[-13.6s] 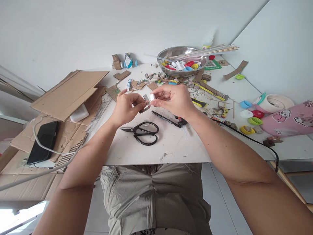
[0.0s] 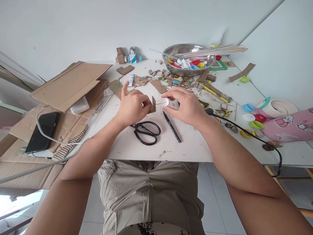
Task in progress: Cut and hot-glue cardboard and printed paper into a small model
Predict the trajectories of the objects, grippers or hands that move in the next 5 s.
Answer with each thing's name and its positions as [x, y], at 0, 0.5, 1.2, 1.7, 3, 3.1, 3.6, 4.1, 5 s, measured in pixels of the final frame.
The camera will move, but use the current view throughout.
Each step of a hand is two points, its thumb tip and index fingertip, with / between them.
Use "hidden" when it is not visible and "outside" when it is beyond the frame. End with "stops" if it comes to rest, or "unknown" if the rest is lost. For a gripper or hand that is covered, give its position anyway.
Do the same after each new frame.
left hand: [149, 104]/[150, 110] [149, 105]/[149, 111] [148, 104]/[147, 110] stops
right hand: [162, 106]/[157, 100] [161, 107]/[157, 100] [159, 106]/[154, 98] [157, 106]/[156, 101] [155, 106]/[155, 99] [156, 106]/[155, 99] [155, 106]/[154, 98] stops

